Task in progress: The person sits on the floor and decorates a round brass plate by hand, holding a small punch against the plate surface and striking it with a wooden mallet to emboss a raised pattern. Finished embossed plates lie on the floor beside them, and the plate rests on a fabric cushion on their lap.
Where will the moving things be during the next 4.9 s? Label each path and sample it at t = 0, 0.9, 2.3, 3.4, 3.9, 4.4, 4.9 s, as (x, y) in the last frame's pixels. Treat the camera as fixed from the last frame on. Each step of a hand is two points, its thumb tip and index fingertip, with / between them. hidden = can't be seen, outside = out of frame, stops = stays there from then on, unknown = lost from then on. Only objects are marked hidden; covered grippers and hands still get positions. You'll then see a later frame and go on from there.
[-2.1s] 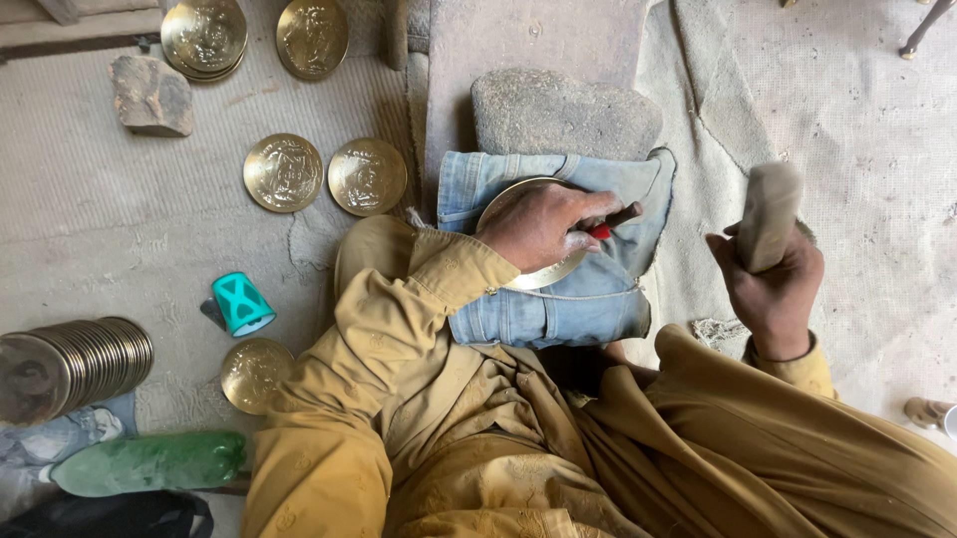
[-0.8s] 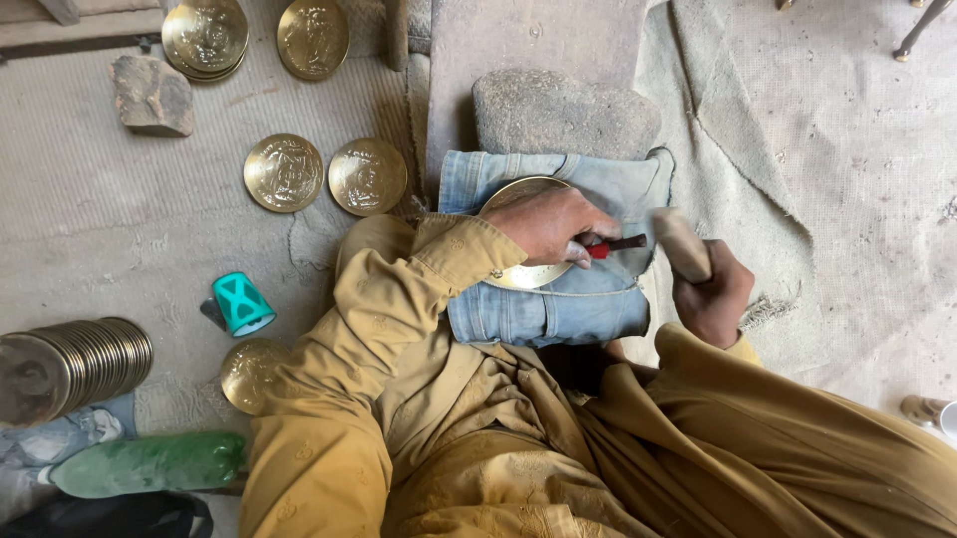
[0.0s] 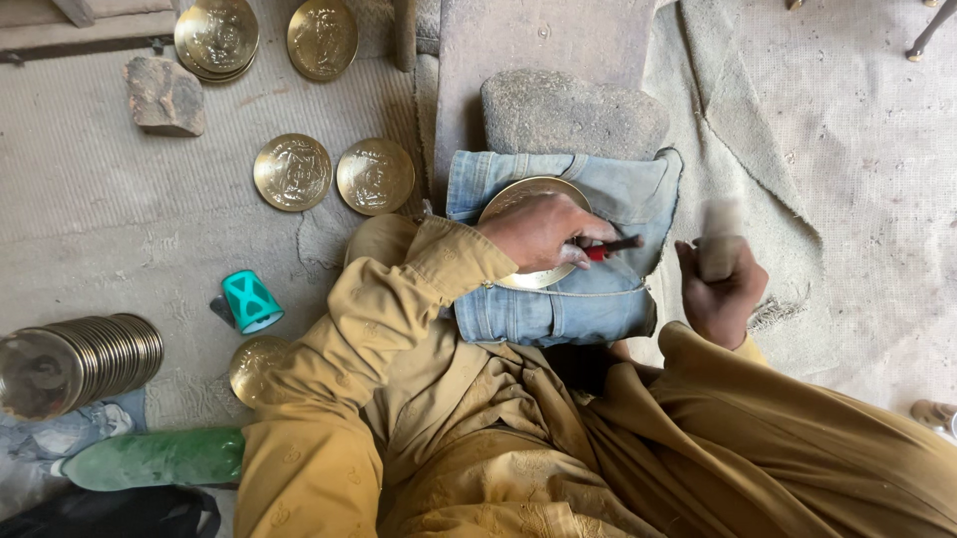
wooden mallet stick: (719, 242) (715, 218) (706, 245) (671, 259) (666, 264) (673, 261) (682, 257)
metal punch with red band: (610, 248) (583, 230) (598, 247) (591, 258) (591, 260) (587, 262) (582, 261)
left hand: (589, 275)/(616, 242) (573, 260)/(593, 206) (575, 275)/(604, 239) (564, 279)/(598, 247) (562, 282)/(588, 253) (557, 284)/(574, 258) (551, 285)/(571, 259)
right hand: (682, 246)/(704, 261) (673, 245)/(690, 235) (665, 259)/(676, 271) (657, 270)/(664, 271) (668, 281)/(662, 273) (666, 279)/(661, 273) (659, 271)/(668, 285)

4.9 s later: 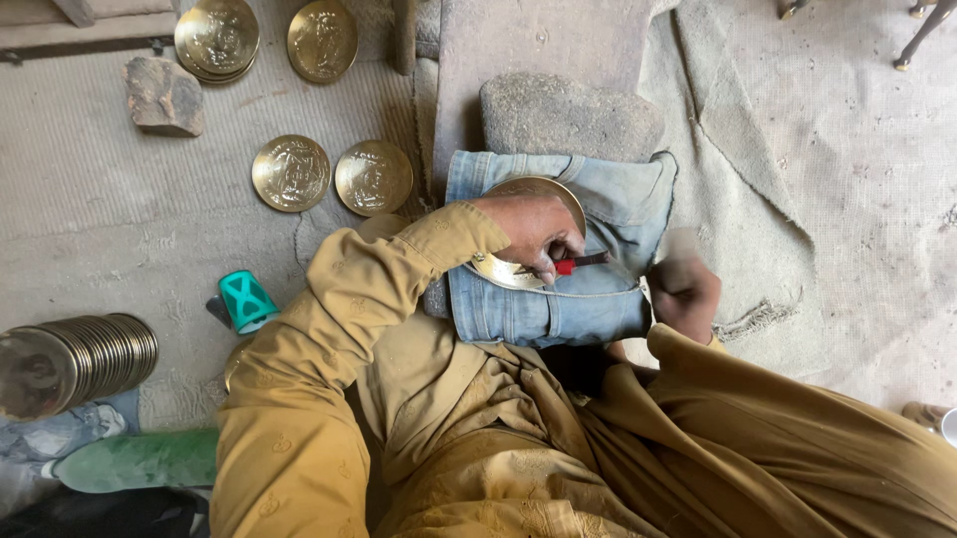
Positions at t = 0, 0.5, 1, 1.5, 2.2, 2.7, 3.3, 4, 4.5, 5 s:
wooden mallet stick: (677, 260) (645, 259) (703, 246) (565, 212) (683, 195) (717, 188) (723, 188) (665, 207) (735, 182) (656, 220)
metal punch with red band: (579, 263) (573, 264) (572, 241) (505, 227) (582, 210) (590, 214) (588, 217) (581, 222) (578, 224) (574, 227)
left hand: (548, 286)/(567, 260) (539, 287)/(558, 261) (562, 262)/(582, 238) (522, 244)/(509, 214) (582, 238)/(588, 189) (584, 241)/(593, 201) (580, 245)/(590, 200) (573, 249)/(579, 214) (570, 253)/(575, 215) (566, 256)/(567, 229)
right hand: (655, 274)/(663, 287) (657, 281)/(656, 274) (670, 252)/(687, 275) (587, 234)/(591, 216) (656, 224)/(682, 218) (684, 218)/(707, 218) (686, 218)/(706, 229) (680, 227)/(689, 227) (680, 219)/(696, 225) (664, 246)/(669, 235)

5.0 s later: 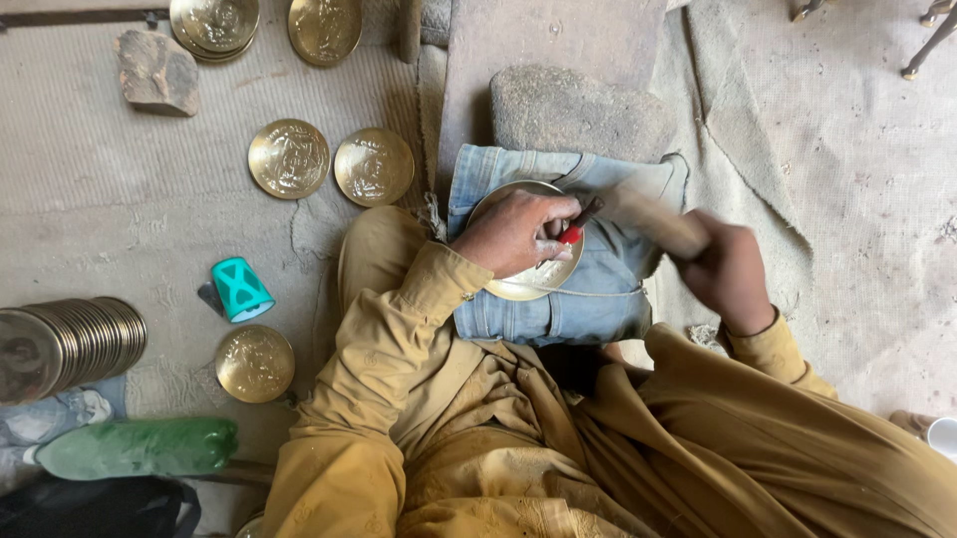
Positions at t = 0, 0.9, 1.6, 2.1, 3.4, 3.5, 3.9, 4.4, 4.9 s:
wooden mallet stick: (658, 221) (643, 224) (630, 223) (717, 130) (577, 171) (575, 163) (566, 160) (595, 173) (574, 158)
metal punch with red band: (577, 226) (574, 233) (566, 236) (483, 218) (510, 219) stops
round embossed brass plate: (525, 241) (524, 242) (522, 244) (522, 245) (543, 228) stops
left hand: (567, 255)/(570, 227) (565, 265)/(558, 241) (562, 268)/(567, 238) (489, 235)/(476, 213) (527, 227)/(506, 215) (526, 229)/(507, 215) (529, 226)/(508, 210) (529, 229)/(507, 217) (533, 232)/(511, 218)
right hand: (665, 248)/(671, 237) (659, 251)/(671, 243) (663, 248)/(666, 240) (712, 217)/(720, 176) (652, 206)/(610, 145) (647, 199)/(607, 141) (637, 164)/(597, 130) (654, 168)/(596, 149) (645, 153)/(607, 131)

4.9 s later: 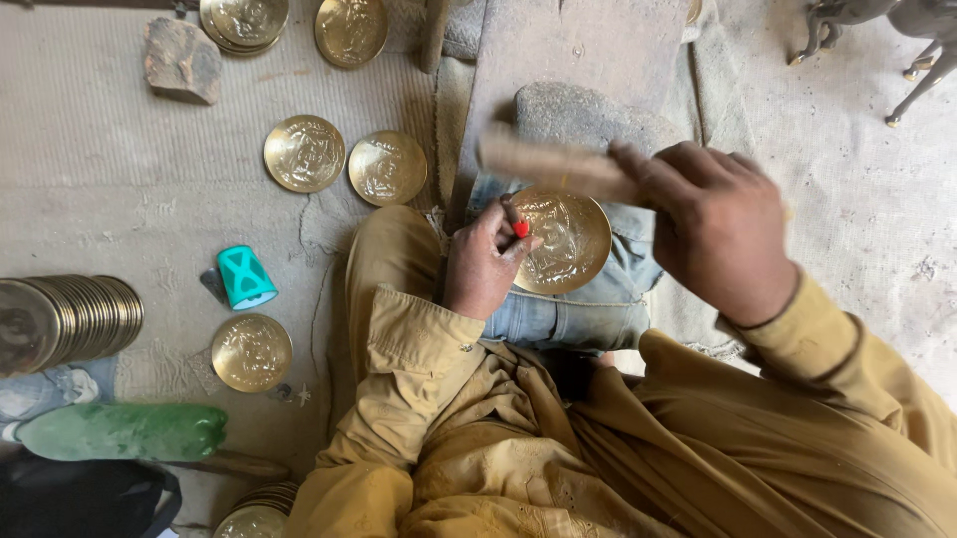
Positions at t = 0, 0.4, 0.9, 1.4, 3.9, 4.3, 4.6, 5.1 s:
wooden mallet stick: (586, 172) (594, 173) (611, 188) (609, 166) (640, 185) (639, 183) (635, 190) (628, 200)
metal punch with red band: (517, 224) (523, 223) (529, 226) (532, 225) hidden hidden (443, 244) (528, 224)
right hand: (653, 172)/(619, 149) (657, 175)/(625, 152) (668, 179)/(628, 166) (666, 182)/(634, 152) (694, 218)/(682, 165) (687, 215)/(679, 167) (673, 229)/(671, 178) (657, 235)/(656, 181)

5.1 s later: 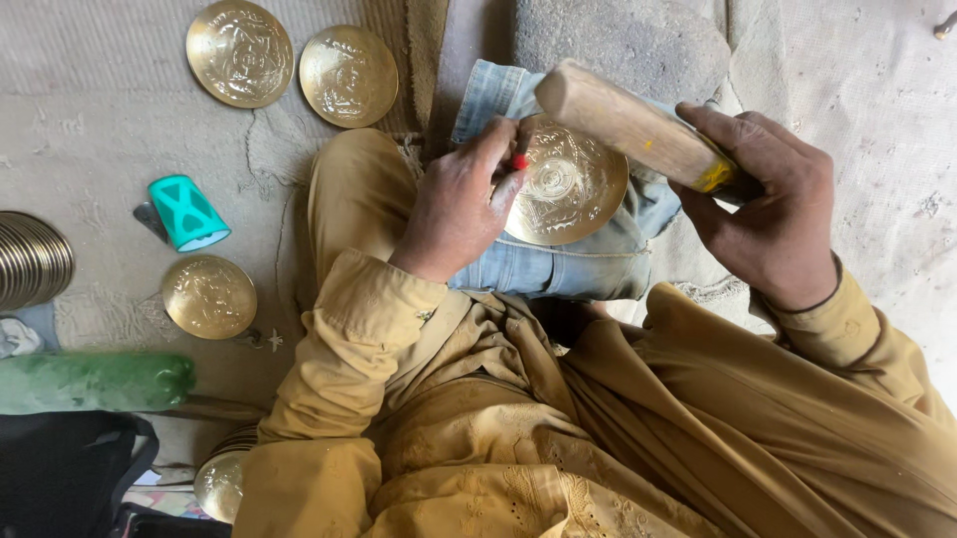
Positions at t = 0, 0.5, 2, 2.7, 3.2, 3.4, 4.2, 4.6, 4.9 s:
wooden mallet stick: (643, 131) (663, 97) (615, 100) (649, 110) (638, 109) (645, 91) (620, 102) (598, 104) (569, 79)
metal punch with red band: (520, 155) (532, 149) (502, 150) (489, 135) (500, 142) (500, 140) (494, 141) (482, 150) (480, 153)
left hand: (532, 173)/(522, 137) (536, 167)/(538, 114) (522, 173)/(501, 146) (495, 150)/(487, 123) (515, 163)/(507, 115) (516, 164)/(504, 120) (517, 162)/(490, 142) (510, 167)/(485, 153) (508, 170)/(485, 158)
right hand: (672, 176)/(681, 109) (700, 160)/(699, 99) (672, 88)/(639, 70) (710, 151)/(706, 83) (695, 147)/(700, 73) (692, 138)/(706, 61) (669, 80)/(639, 65) (658, 81)/(608, 63) (655, 89)/(607, 43)

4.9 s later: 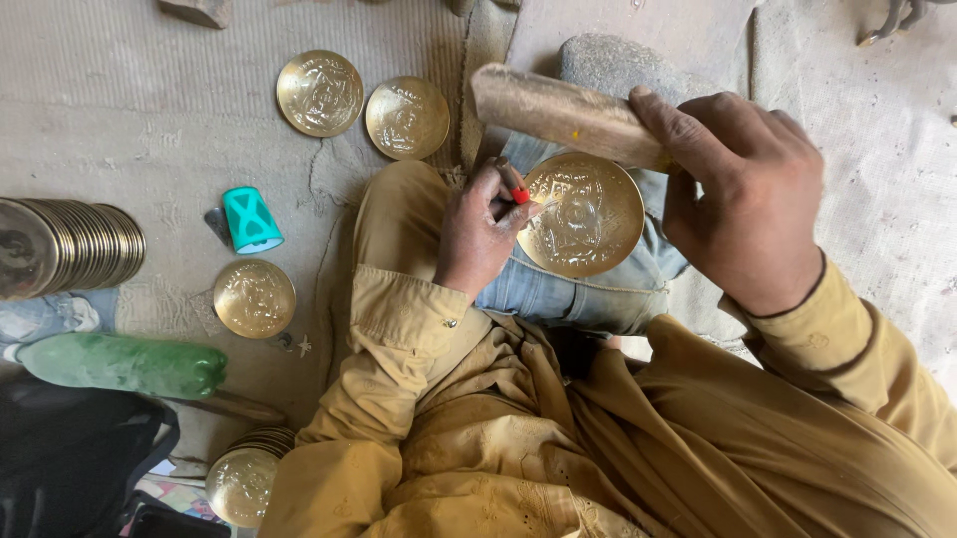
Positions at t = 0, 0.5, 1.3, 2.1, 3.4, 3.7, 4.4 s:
wooden mallet stick: (601, 126) (597, 132) (607, 172) (661, 159) (654, 158) (651, 119) (640, 129)
metal punch with red band: (516, 190) (516, 192) (492, 201) (544, 182) (542, 180) (538, 182) (533, 189)
left hand: (540, 207)/(520, 194) (540, 208)/(520, 195) (520, 212)/(500, 202) (551, 203)/(549, 160) (555, 206)/(543, 169) (553, 209)/(537, 178) (552, 212)/(534, 190)
right hand: (676, 139)/(636, 98) (646, 139)/(623, 116) (663, 172)/(624, 144) (705, 204)/(706, 131) (699, 149)/(683, 129) (690, 147)/(675, 136) (699, 156)/(666, 129)

